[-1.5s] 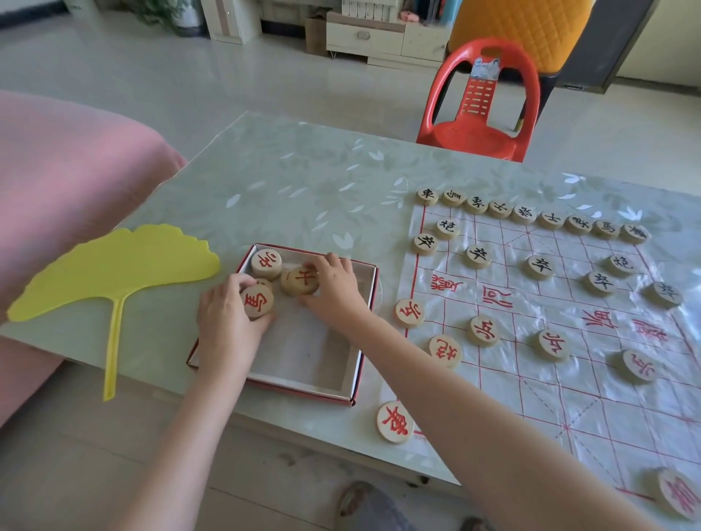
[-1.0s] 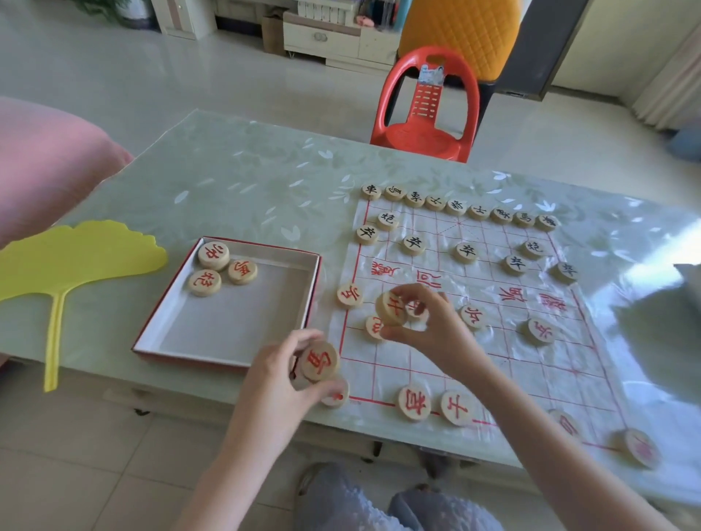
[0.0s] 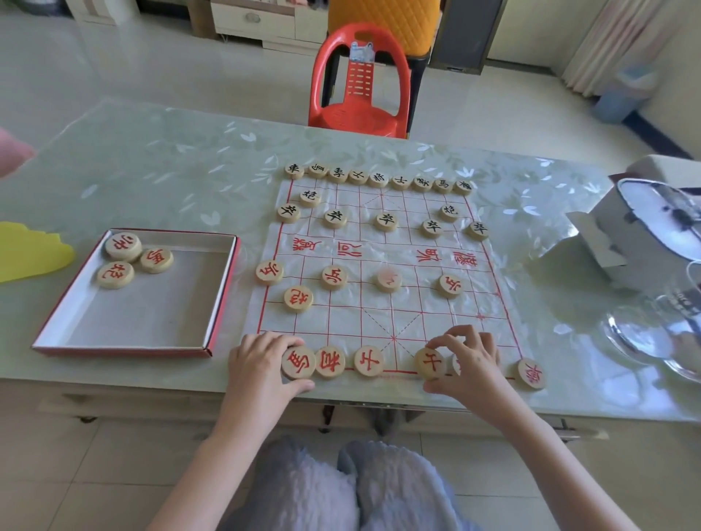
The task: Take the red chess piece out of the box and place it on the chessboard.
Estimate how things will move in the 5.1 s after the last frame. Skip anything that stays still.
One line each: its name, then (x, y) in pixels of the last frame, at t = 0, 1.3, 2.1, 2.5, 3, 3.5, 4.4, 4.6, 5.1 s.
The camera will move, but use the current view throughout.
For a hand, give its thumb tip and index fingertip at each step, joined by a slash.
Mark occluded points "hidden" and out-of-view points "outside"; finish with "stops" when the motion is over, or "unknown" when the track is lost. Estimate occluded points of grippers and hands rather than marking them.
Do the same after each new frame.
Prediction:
wooden chess piece, red cannon (炮): (115, 274) (115, 274) (122, 283) (288, 317) (432, 345) (495, 351) (480, 310) stops
wooden chess piece, red horse (馬): (157, 258) (157, 258) (152, 262) (373, 297) (471, 305) (508, 305) (498, 375) (500, 372) (505, 375)
left hand: (318, 380)/(303, 338) (150, 299)/(143, 280) (137, 283)/(116, 264) (307, 328)/(297, 297) (451, 354)/(441, 320) (507, 356)/(500, 324) (488, 317)/(486, 288) (491, 318)/(491, 284) (392, 307)/(391, 283)
right hand: (421, 381)/(424, 343) (216, 298)/(218, 270) (148, 271)/(159, 244) (361, 310)/(373, 282) (462, 314)/(471, 291) (499, 314)/(509, 290) (495, 385)/(493, 354) (494, 382)/(492, 345) (426, 332)/(427, 303)

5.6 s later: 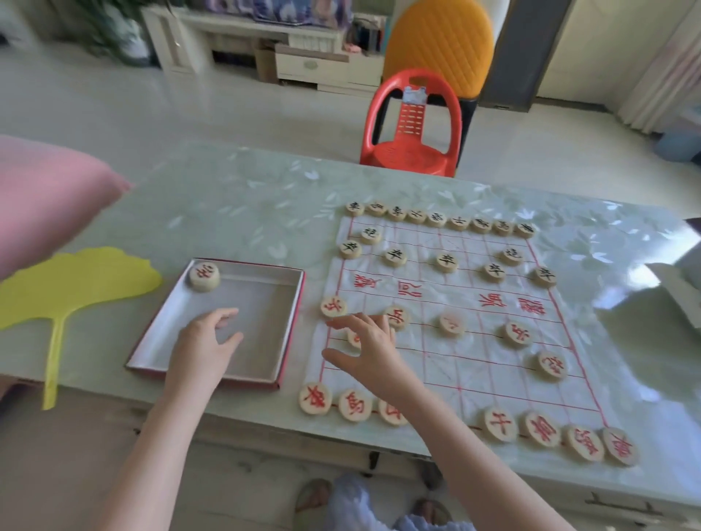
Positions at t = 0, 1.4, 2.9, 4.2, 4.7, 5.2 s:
wooden chess piece, red general (帅): (204, 273) (184, 331) (505, 347) (468, 403) (464, 414) (465, 414)
wooden chess piece, red soldier (兵): hidden (211, 294) (584, 341) (569, 341) stops
left hand: (238, 335)/(236, 312) (204, 339)/(189, 312) (523, 361)/(509, 329) (490, 417)/(479, 370) (487, 431)/(476, 382) (419, 419)/(412, 382)
right hand: (323, 345)/(326, 317) (206, 303)/(214, 276) (570, 349)/(583, 324) (520, 379)/(514, 358) (513, 396)/(506, 372) (479, 414)/(469, 386)

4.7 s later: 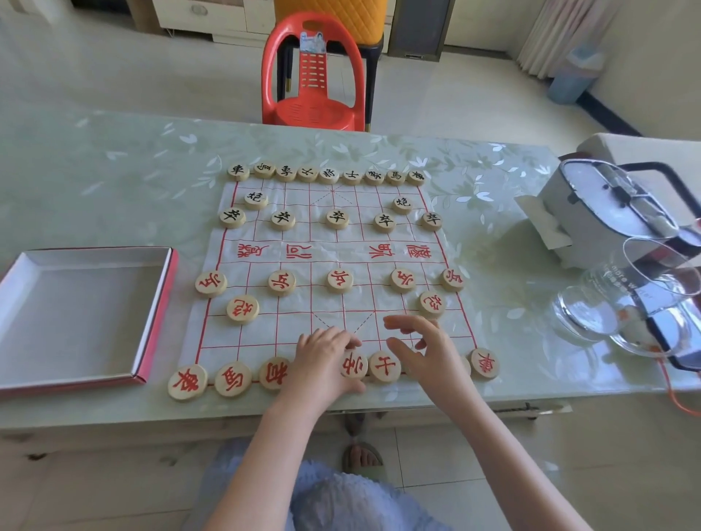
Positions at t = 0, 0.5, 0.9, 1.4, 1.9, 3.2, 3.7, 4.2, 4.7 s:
left hand: (371, 377)/(362, 333) (296, 381)/(287, 346) (184, 411)/(175, 379) (170, 389)/(202, 346) (196, 391)/(196, 347) (216, 390)/(197, 349) (286, 386)/(280, 337) (295, 377)/(285, 333) (292, 381)/(298, 338)
right hand: (389, 340)/(382, 319) (350, 364)/(342, 340) (287, 391)/(283, 365) (235, 388)/(226, 346) (231, 386)/(219, 346) (214, 396)/(222, 343) (309, 384)/(314, 339) (296, 384)/(302, 344) (298, 384)/(300, 340)

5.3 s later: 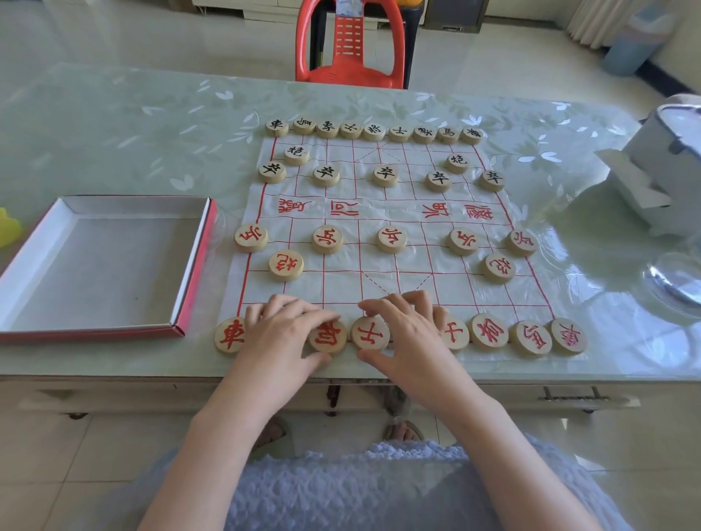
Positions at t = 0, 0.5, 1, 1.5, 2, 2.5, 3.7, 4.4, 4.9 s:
left hand: (342, 344)/(348, 297) (345, 350)/(343, 299) (340, 350)/(343, 300) (344, 350)/(328, 307) (342, 349)/(331, 302) (379, 334)/(374, 284) (386, 331)/(395, 287) (384, 336)/(389, 292) (387, 339)/(389, 292)
right hand: (352, 341)/(353, 293) (356, 347)/(363, 305) (352, 351)/(361, 308) (351, 350)/(361, 308) (355, 345)/(361, 303) (453, 341)/(460, 297) (414, 347)/(399, 294) (399, 349)/(404, 310) (407, 349)/(419, 293)

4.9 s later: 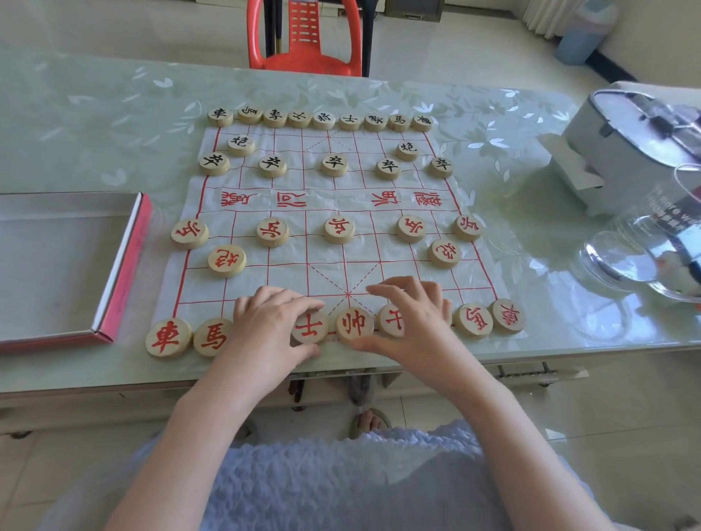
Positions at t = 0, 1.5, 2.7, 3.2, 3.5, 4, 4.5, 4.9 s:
wooden chess piece, red advisor (士): (391, 320) (409, 314) (400, 319) (400, 320) (402, 321) (416, 322) stops
left hand: (330, 331)/(332, 283) (439, 328)/(404, 293) (417, 336)/(407, 289) (416, 335)/(411, 291) (416, 337)/(413, 289) (451, 324)/(446, 276) (467, 334)/(457, 278) (458, 334)/(447, 288)
right hand: (349, 339)/(362, 282) (426, 326)/(430, 289) (426, 334)/(429, 294) (432, 333)/(431, 292) (431, 333)/(430, 291) (482, 334)/(493, 296) (461, 335)/(467, 281) (470, 330)/(464, 279)

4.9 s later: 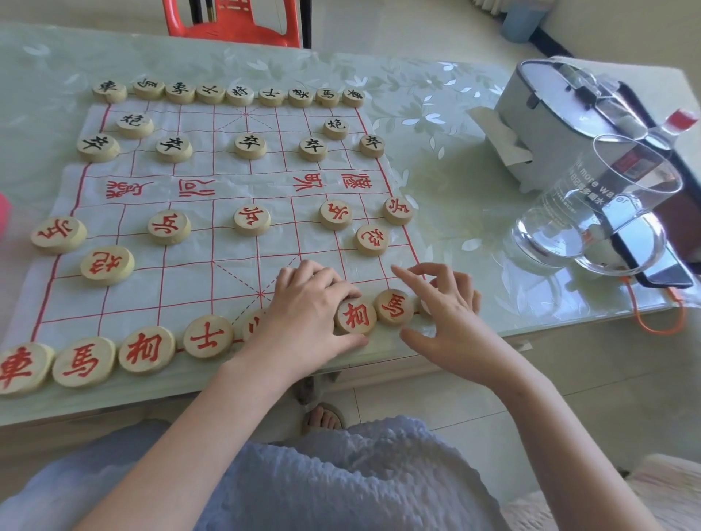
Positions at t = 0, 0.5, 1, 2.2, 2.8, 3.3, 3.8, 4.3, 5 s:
left hand: (380, 330)/(370, 279) (381, 331)/(371, 279) (382, 332)/(371, 277) (376, 331)/(371, 278) (378, 330)/(370, 277) (360, 339)/(347, 270) (338, 346)/(328, 293) (343, 347)/(331, 285) (116, 272)/(81, 230)
right hand: (395, 323)/(387, 268) (387, 325)/(385, 271) (431, 319)/(439, 273) (428, 326)/(432, 267) (427, 322)/(435, 284) (393, 331)/(399, 276) (387, 325)/(390, 280) (339, 338)/(341, 285) (343, 235)/(401, 226)

